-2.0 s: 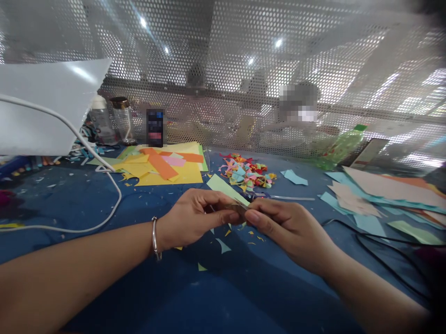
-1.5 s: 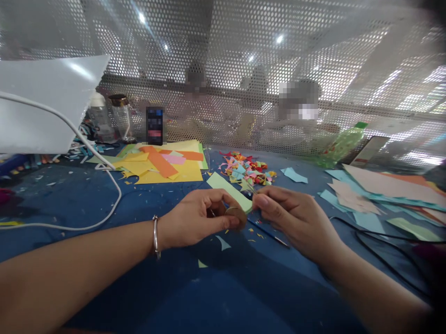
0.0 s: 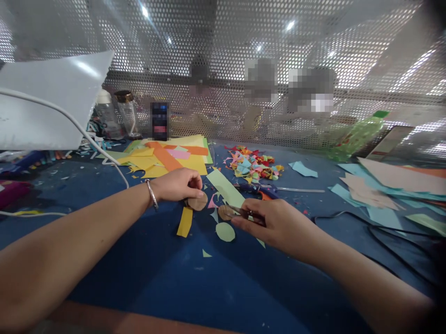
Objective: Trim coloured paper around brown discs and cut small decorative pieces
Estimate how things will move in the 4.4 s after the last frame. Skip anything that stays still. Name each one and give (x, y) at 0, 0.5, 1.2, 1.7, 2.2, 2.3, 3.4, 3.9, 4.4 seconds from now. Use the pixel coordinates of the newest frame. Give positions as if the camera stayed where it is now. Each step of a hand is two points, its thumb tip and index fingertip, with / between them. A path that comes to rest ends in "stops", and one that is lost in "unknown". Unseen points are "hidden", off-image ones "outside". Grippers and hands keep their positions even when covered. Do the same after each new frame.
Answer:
small metal thread snips: (245, 214) (246, 196) (250, 196) (247, 197) (251, 193) (261, 191) (263, 183) (254, 187) (255, 186)
larger brown disc: (197, 200) (228, 209) (238, 207) (234, 207) (238, 204) (241, 199) (243, 197) (236, 199) (238, 198)
orange paper strip: (164, 157) (164, 157) (165, 156) (179, 163) (190, 153) (198, 149) (226, 178) (225, 182) (231, 183)
left hand: (203, 193)/(199, 189) (240, 202)/(227, 197) (173, 168)/(176, 150) (178, 173)/(184, 171) (181, 154)/(191, 151) (188, 155)/(201, 149) (240, 185)/(241, 199) (238, 186)/(245, 195) (245, 203)/(247, 201)
right hand: (232, 219)/(253, 227) (235, 203)/(239, 212) (238, 203)/(241, 208) (235, 204)/(242, 211) (239, 199)/(240, 206) (242, 194)/(242, 201) (244, 191)/(246, 195) (238, 195)/(249, 205) (239, 194)/(249, 194)

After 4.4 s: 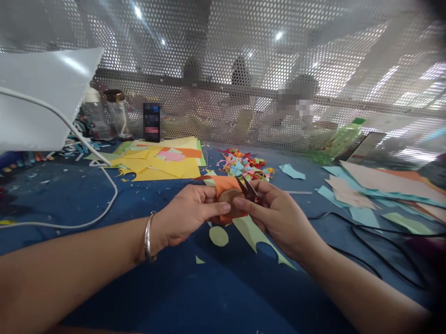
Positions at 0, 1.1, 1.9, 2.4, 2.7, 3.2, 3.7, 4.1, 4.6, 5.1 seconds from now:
larger brown disc: (232, 203) (232, 205) (224, 196) (223, 194) (225, 198) (223, 197) stops
orange paper strip: (225, 188) (227, 185) (224, 178) (220, 169) (223, 170) (224, 167) (228, 166) (230, 163) (232, 164) (237, 165)
left hand: (238, 208)/(241, 206) (230, 191)/(239, 201) (236, 198)/(234, 187) (233, 195)/(233, 186) (235, 200)/(237, 189) (232, 200)/(232, 189) (231, 196)/(227, 183) (230, 196)/(222, 183) stops
right hand: (233, 199)/(242, 198) (233, 199)/(238, 202) (242, 188)/(245, 202) (241, 188)/(247, 206) (239, 190)/(247, 209) (238, 192)/(243, 210) (237, 190)/(242, 208) (239, 189)/(245, 209) (240, 189)/(245, 208) (243, 190)/(246, 209)

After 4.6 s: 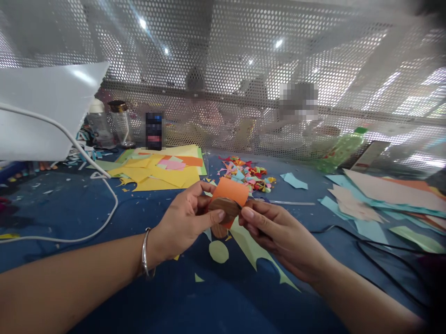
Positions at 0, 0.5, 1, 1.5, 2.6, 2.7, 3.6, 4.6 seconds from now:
small metal thread snips: (245, 207) (246, 209) (246, 208) (245, 211) (243, 213) (243, 213) (246, 222) (247, 219)
orange paper strip: (231, 191) (233, 191) (233, 191) (234, 192) (246, 195) (247, 194) (246, 203) (240, 198)
left hand: (231, 213)/(220, 197) (233, 215)/(221, 197) (233, 216)/(224, 197) (232, 217)/(222, 198) (231, 218)/(227, 209) (232, 217)/(229, 209) (232, 221)/(230, 214) (230, 215)/(225, 208)
right hand: (241, 207)/(246, 225) (243, 208)/(247, 226) (243, 208)/(246, 226) (242, 208)/(248, 228) (239, 208)/(243, 227) (239, 209)/(242, 226) (237, 210)/(248, 231) (239, 207)/(237, 225)

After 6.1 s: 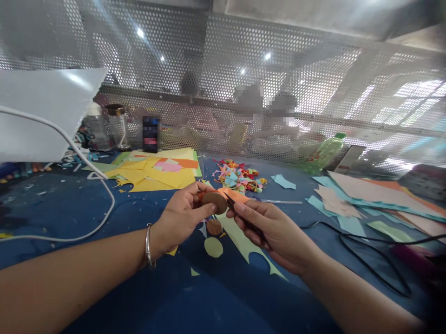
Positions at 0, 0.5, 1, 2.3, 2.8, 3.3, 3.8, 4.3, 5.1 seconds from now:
small metal thread snips: (243, 216) (241, 217) (242, 216) (236, 207) stops
larger brown disc: (214, 203) (209, 198) (208, 195) (218, 206) (218, 207) (217, 206) (215, 206) (216, 207) (217, 210)
orange paper strip: (234, 195) (232, 194) (231, 185) (269, 184) (262, 185) (259, 191) (249, 198) (252, 201) (255, 202)
left hand: (222, 207)/(217, 196) (216, 202)/(212, 192) (214, 197)/(209, 187) (227, 211)/(215, 199) (224, 211)/(215, 197) (221, 211)/(212, 192) (221, 211)/(212, 190) (221, 213)/(214, 190) (222, 214)/(215, 199)
right hand: (233, 202)/(228, 218) (233, 202)/(228, 220) (232, 204)/(229, 222) (233, 204)/(240, 222) (232, 205)/(237, 220) stops

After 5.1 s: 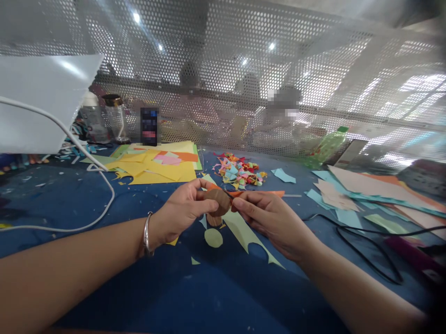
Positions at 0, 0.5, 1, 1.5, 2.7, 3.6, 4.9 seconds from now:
orange paper strip: (255, 194) (256, 194) (254, 193) (240, 193) (239, 198) (235, 198) (229, 196)
left hand: (222, 206)/(216, 191) (223, 204)/(221, 197) (225, 204)/(225, 197) (224, 206)/(226, 198) (224, 206)/(224, 199) (224, 204)/(228, 199) (219, 208)/(229, 199)

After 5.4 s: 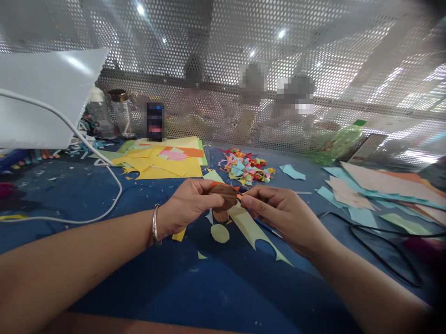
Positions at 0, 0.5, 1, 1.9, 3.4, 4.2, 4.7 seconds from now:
small metal thread snips: (240, 193) (241, 195) (241, 195) (241, 196) (254, 197) (242, 191) (243, 198)
orange paper strip: (238, 191) (237, 192) (237, 192) (241, 195) (256, 199) stops
left hand: (227, 204)/(237, 198) (226, 206)/(235, 201) (226, 207)/(234, 203) (227, 208)/(236, 203) (238, 210)/(232, 191) (237, 202)/(236, 197) (238, 203)/(234, 201)
right hand: (240, 196)/(247, 214) (240, 198)/(249, 214) (239, 199)/(247, 215) (238, 201)/(244, 214) (235, 201)/(241, 206) (242, 194)/(241, 210) (239, 200)/(245, 220)

